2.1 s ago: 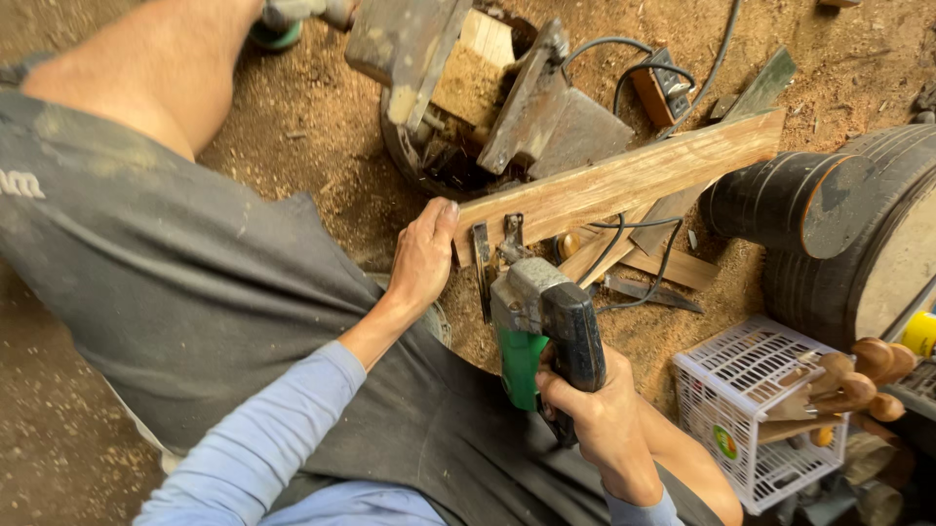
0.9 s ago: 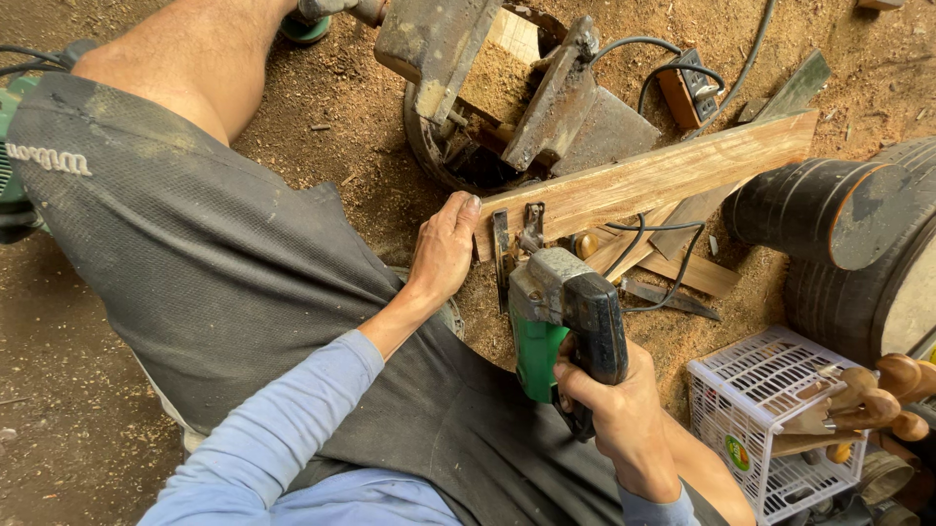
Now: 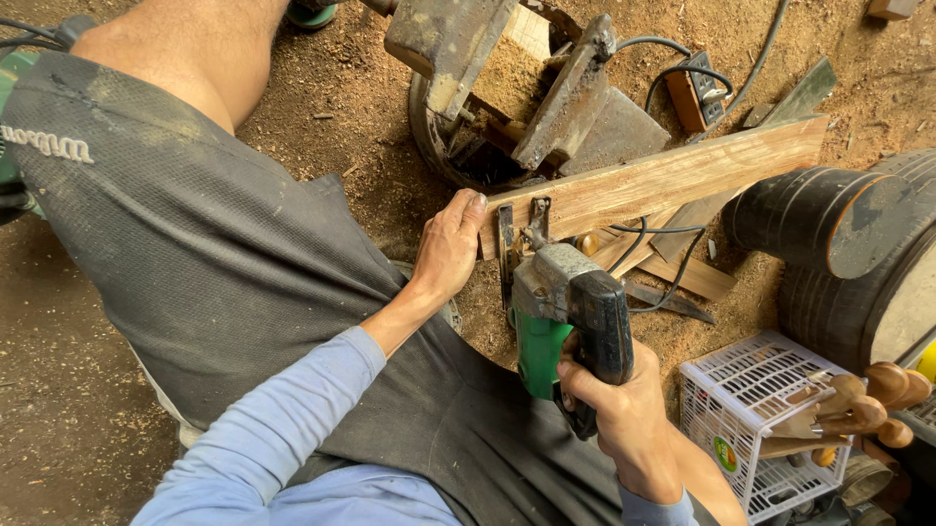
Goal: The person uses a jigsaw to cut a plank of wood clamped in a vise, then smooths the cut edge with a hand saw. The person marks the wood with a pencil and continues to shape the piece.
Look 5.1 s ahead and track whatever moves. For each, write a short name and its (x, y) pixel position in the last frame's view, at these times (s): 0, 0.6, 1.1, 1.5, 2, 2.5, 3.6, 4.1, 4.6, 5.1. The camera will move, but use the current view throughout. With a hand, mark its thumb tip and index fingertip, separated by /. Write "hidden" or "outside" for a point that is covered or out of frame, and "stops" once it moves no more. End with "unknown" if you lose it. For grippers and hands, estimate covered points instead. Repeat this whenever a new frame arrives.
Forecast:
long light wooden plank: (654, 184) (659, 182) (666, 176) (736, 144) (519, 59) (517, 81) (526, 106) (537, 130) (528, 139) (526, 140)
green and black jigsaw: (563, 316) (561, 320) (593, 376) (626, 402) (624, 394) (587, 365) (581, 346) (586, 343) (575, 346) (573, 344)
left hand: (479, 196)/(486, 206) (487, 211)/(483, 214) (496, 222)/(501, 201) (625, 220)/(599, 202) (552, 120)/(513, 85) (539, 133)/(503, 96) (519, 129)/(479, 97) (566, 69)/(565, 23) (578, 63)/(534, 61) (576, 57)/(541, 64)
right hand: (562, 371)/(566, 358) (560, 375)/(561, 359) (600, 423)/(596, 405) (629, 435)/(626, 414) (633, 464)/(630, 423) (580, 431)/(585, 400) (575, 409)/(583, 376) (580, 403)/(587, 375) (567, 405)/(573, 379) (566, 397)/(573, 380)

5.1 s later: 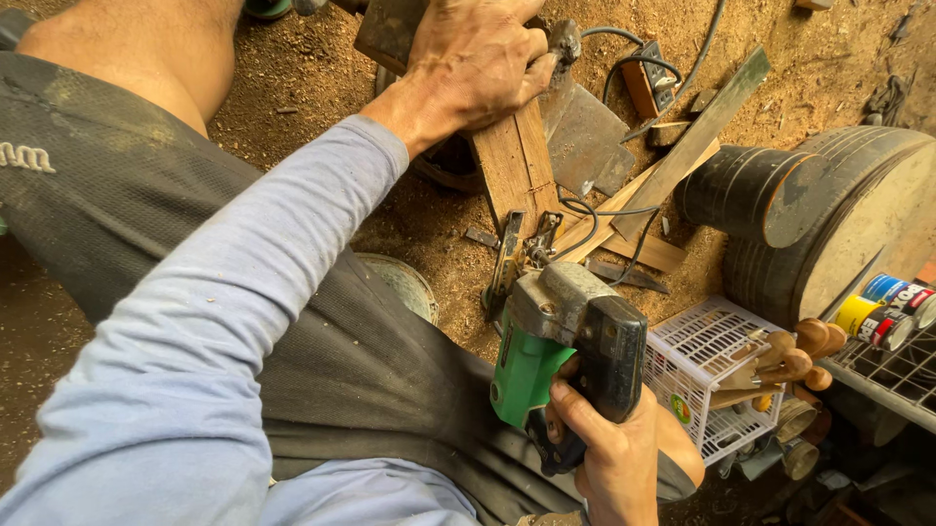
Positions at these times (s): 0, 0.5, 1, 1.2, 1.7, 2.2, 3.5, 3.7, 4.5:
green and black jigsaw: (562, 339) (566, 334) (566, 328) (567, 330) (567, 327) (569, 324) (558, 323) (560, 320) (562, 314)
left hand: (557, 59)/(523, 63) (558, 58)/(525, 63) (548, 64)/(516, 71) (544, 64)/(515, 70) (540, 70)/(513, 73) (525, 69)/(508, 77) (525, 75)/(503, 84) (526, 72)/(501, 87) (529, 79)/(509, 84)
right hand: (557, 389)/(563, 372) (559, 388)/(566, 369) (562, 386)/(564, 376) (562, 388)/(566, 376) (567, 382)/(569, 368) (567, 380)/(572, 366) (561, 377)/(563, 367) (562, 376)/(565, 366) (563, 369)/(565, 357)

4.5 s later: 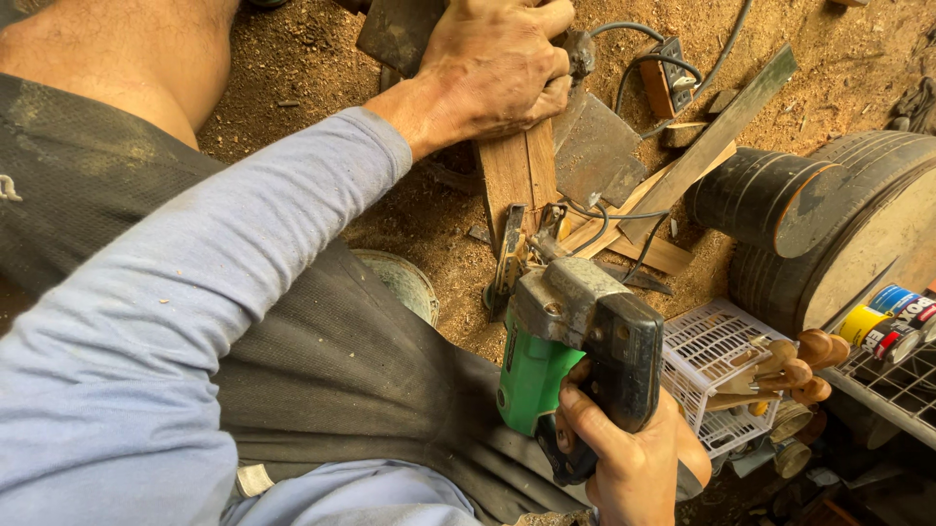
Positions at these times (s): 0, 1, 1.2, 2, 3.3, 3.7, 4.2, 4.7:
right hand: (567, 394)/(570, 380) (568, 387)/(571, 372) (568, 386)/(570, 371) (565, 385)/(566, 375) (564, 383)/(566, 371) (566, 391)/(567, 371) (564, 389)/(569, 371) (593, 416)/(596, 383)

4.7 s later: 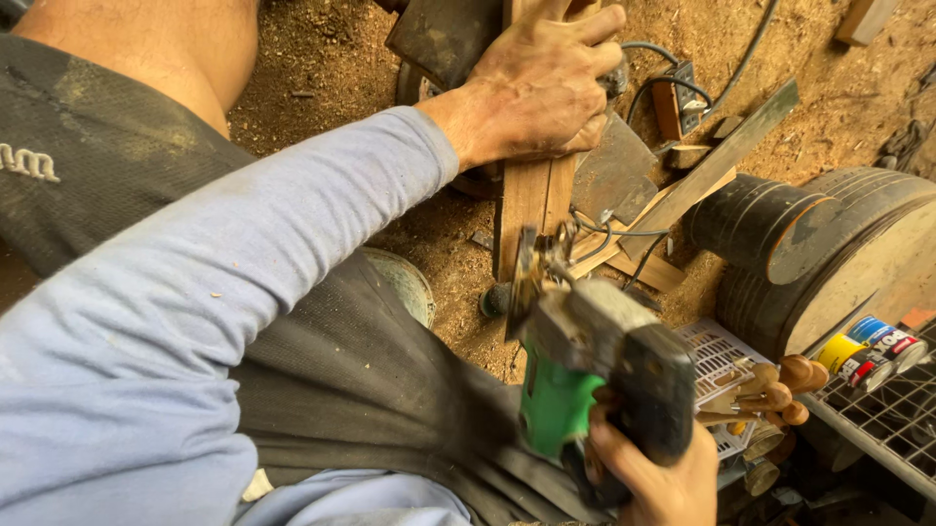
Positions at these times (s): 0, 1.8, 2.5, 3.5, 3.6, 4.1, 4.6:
long light wooden plank: (538, 168) hidden (739, 234) (729, 236) (724, 229) (687, 247) (686, 251)
green and black jigsaw: (592, 358) (655, 351) (578, 345) (595, 350) stops
machete with wooden handle: (636, 298) (636, 298) (636, 298) (636, 298) (636, 298) (678, 319) (568, 352)
right hand: (603, 435)/(607, 402) (640, 380)/(641, 363) (561, 354)/(560, 340) (600, 291)/(598, 294) (604, 293)/(602, 296) (680, 351)/(683, 349) (600, 444)/(613, 415)

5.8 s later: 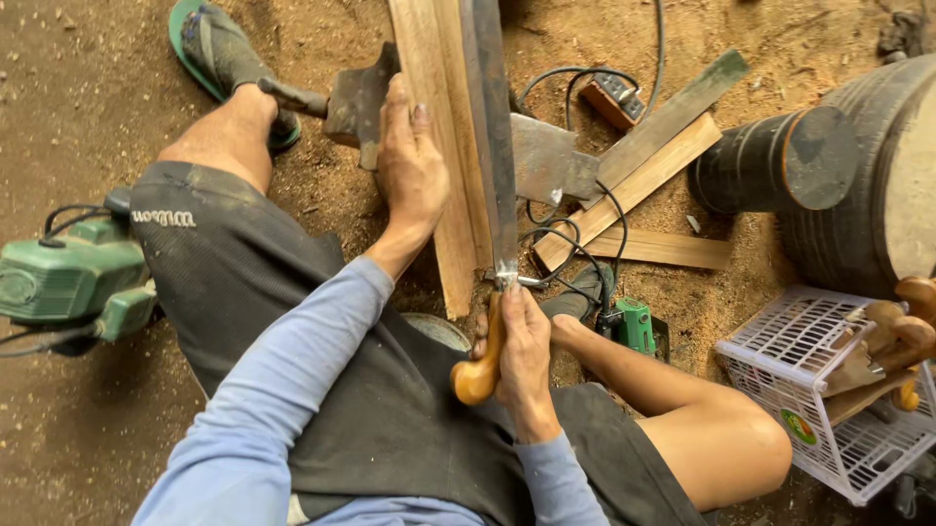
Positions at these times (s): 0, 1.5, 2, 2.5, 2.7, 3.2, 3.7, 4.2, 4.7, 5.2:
long light wooden plank: (446, 131) (432, 134) (432, 133) (430, 125) (428, 125) (429, 126) (436, 122) (435, 115) stops
machete with wooden handle: (497, 190) (442, 154) (440, 154) (432, 149) (430, 149) (430, 149) (445, 154) (452, 147) (455, 142) (439, 144)
left hand: (418, 109)/(398, 73) (421, 104)/(405, 71) (427, 103)/(407, 73) (426, 102)/(399, 76) (424, 103)/(400, 77) (424, 102)/(401, 78) (433, 106)/(430, 70) (452, 107)/(434, 74) (450, 104)/(407, 63) (450, 104)/(410, 63)
right hand: (516, 290)/(493, 305) (487, 265)/(467, 286) stops

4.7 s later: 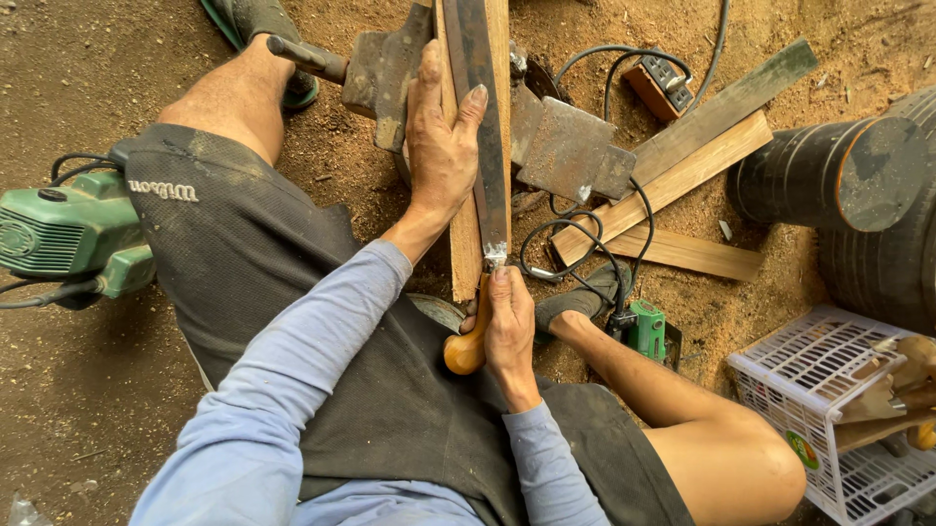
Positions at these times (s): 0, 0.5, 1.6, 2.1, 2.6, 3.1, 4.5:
long light wooden plank: (465, 95) (464, 98) (463, 88) (464, 92) (463, 92) (463, 96) (497, 74)
left hand: (482, 89)/(439, 38) (483, 90)/(443, 39) (485, 91)/(452, 35) (490, 96)/(456, 41) (489, 92)/(449, 36) (488, 94)/(446, 37) (493, 97)/(465, 51)
right hand: (503, 269)/(483, 290) (499, 268)/(480, 289) (494, 271)/(476, 290) (495, 272)/(476, 291) (495, 272)/(475, 292) (495, 273)/(475, 292) (547, 261)/(548, 261)

